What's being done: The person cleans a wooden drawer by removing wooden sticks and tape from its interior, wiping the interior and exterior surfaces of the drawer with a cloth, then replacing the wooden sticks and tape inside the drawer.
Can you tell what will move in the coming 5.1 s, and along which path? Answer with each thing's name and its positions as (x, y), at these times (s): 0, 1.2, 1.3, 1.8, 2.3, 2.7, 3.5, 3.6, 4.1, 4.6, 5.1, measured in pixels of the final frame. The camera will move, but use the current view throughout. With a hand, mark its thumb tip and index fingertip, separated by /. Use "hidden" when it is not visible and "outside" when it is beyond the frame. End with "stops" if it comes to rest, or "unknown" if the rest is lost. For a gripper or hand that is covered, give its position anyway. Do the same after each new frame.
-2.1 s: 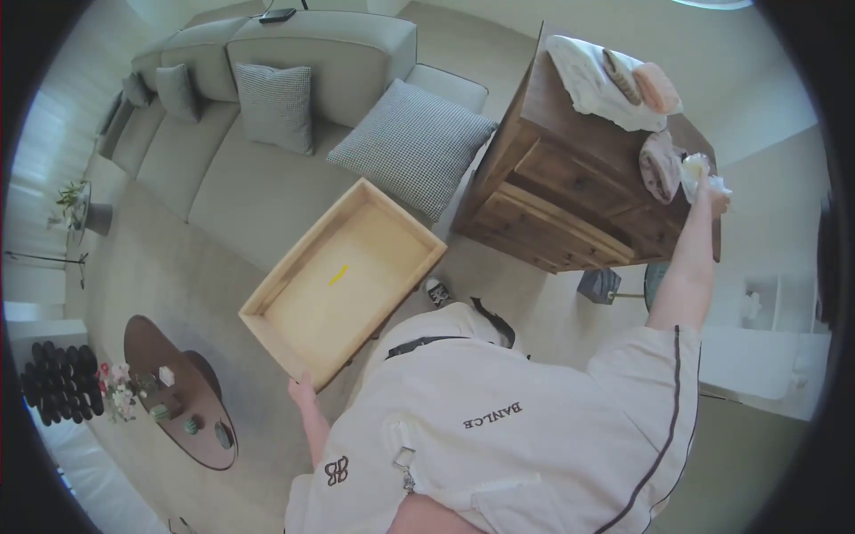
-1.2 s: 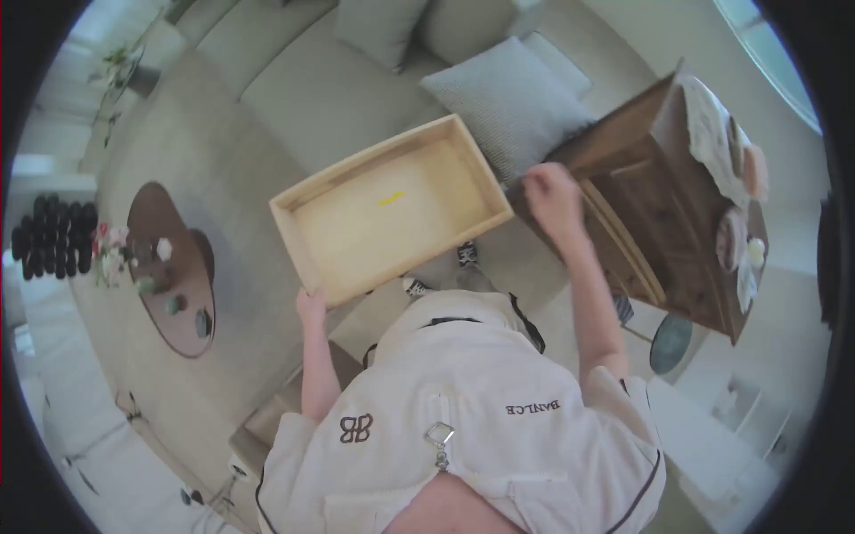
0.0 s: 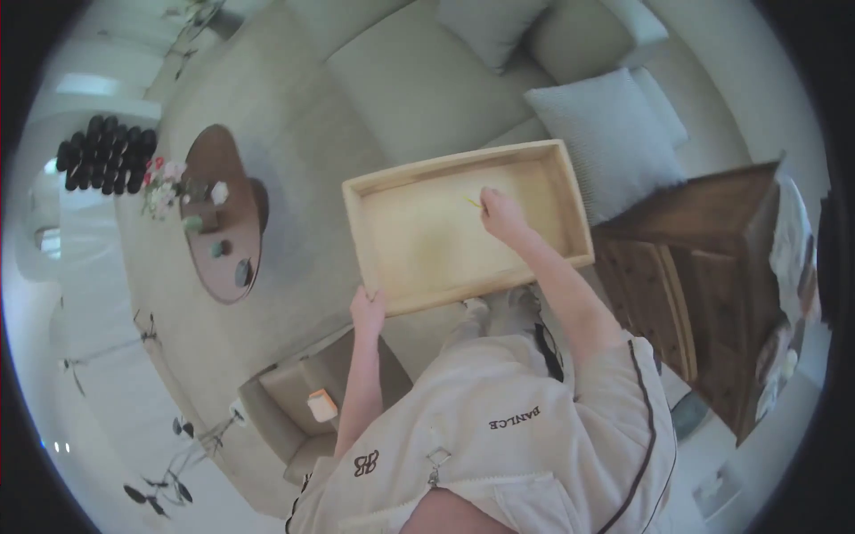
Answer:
light wooden drawer: (466, 226) (462, 225) (461, 222) (457, 218) (456, 217) (442, 229) (442, 229) (442, 229) (422, 222) (403, 237) (411, 236)
folded mauve patterned cloth: (772, 352) (771, 348) (769, 362) (751, 352) (590, 241) (477, 235) (487, 219) (535, 159) (451, 143) (334, 200) (339, 288)
left hand: (377, 294)/(374, 294) (365, 284)/(362, 286) (364, 284)/(363, 281) (371, 276)/(368, 269) (377, 274)/(374, 271) (402, 256)/(388, 242) (456, 262)/(446, 245) (425, 267)/(420, 259) (368, 294)/(372, 292) (368, 306)/(371, 304) (377, 308)/(380, 302)
right hand: (491, 211)/(488, 206) (761, 353)/(768, 350) (769, 378)/(775, 372) (743, 349)/(756, 344) (625, 239)/(616, 226) (504, 220)/(493, 224) (491, 223)/(499, 207) (529, 170)/(543, 159) (459, 152)/(470, 144) (345, 204)/(347, 194) (361, 281)/(347, 282)

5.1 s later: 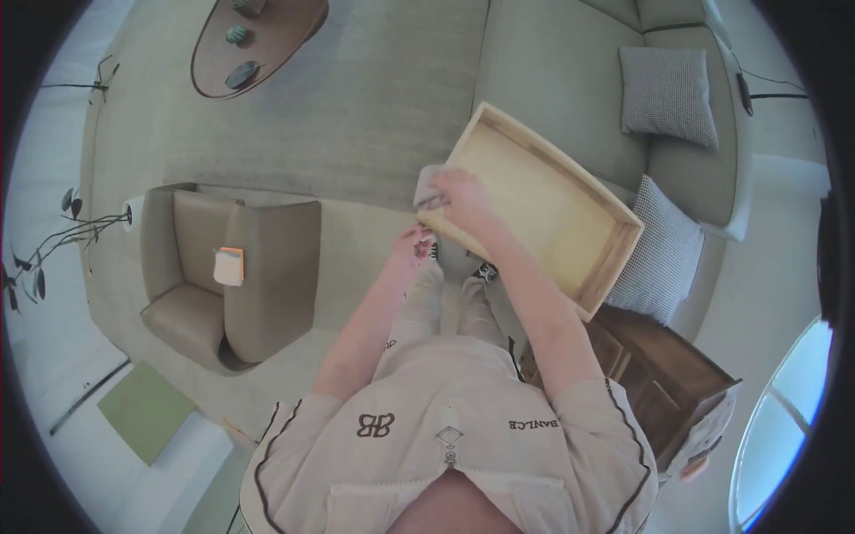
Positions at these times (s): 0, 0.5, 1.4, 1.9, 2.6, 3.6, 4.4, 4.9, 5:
light wooden drawer: (530, 207) (549, 215) (553, 218) (549, 205) (556, 198) (543, 189) (554, 198) (562, 206) (562, 207)
folded mauve patterned cloth: (432, 188) (504, 257) (641, 237) (594, 294) (597, 204) (486, 143) (565, 183) (603, 222) (602, 229)
left hand: (419, 230)/(424, 226) (432, 220)/(433, 220) (463, 236)/(459, 233) (455, 230)/(453, 221) (452, 209)/(444, 207) (449, 207)/(442, 203) (449, 208)/(443, 205) (453, 205)/(449, 205) (453, 207)/(450, 208)
right hand: (453, 200)/(435, 187) (509, 282)/(498, 269) (650, 253)/(648, 237) (595, 304)/(601, 300) (594, 218)/(601, 211) (501, 152)/(491, 142) (571, 200)/(566, 188) (604, 237)/(611, 219) (600, 239)/(608, 228)

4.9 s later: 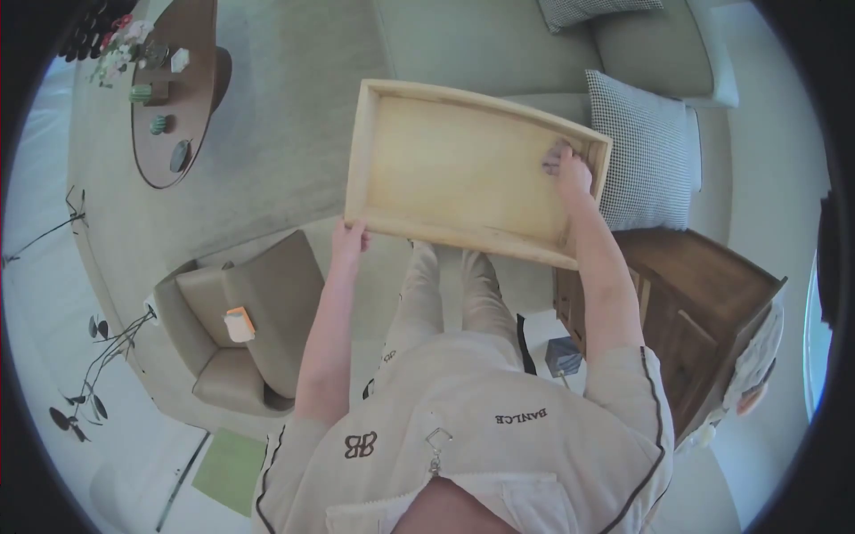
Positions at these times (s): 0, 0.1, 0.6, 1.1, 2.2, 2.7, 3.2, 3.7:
folded mauve patterned cloth: (557, 158) (558, 167) (545, 223) (430, 209) (528, 238) (557, 214) (567, 135) (456, 125)
left hand: (362, 222)/(361, 222) (362, 224)/(361, 225) (360, 222)/(358, 225) (355, 224)/(354, 225) (350, 221)/(355, 228) (349, 220)/(356, 226) (359, 234)/(367, 235) (354, 237)/(358, 230)
right hand: (565, 176)/(567, 150) (559, 181)/(567, 163) (541, 228)/(554, 226) (440, 214)/(442, 207) (546, 248)/(540, 238) (561, 223)/(568, 209) (559, 144)/(583, 135) (450, 129)/(456, 113)

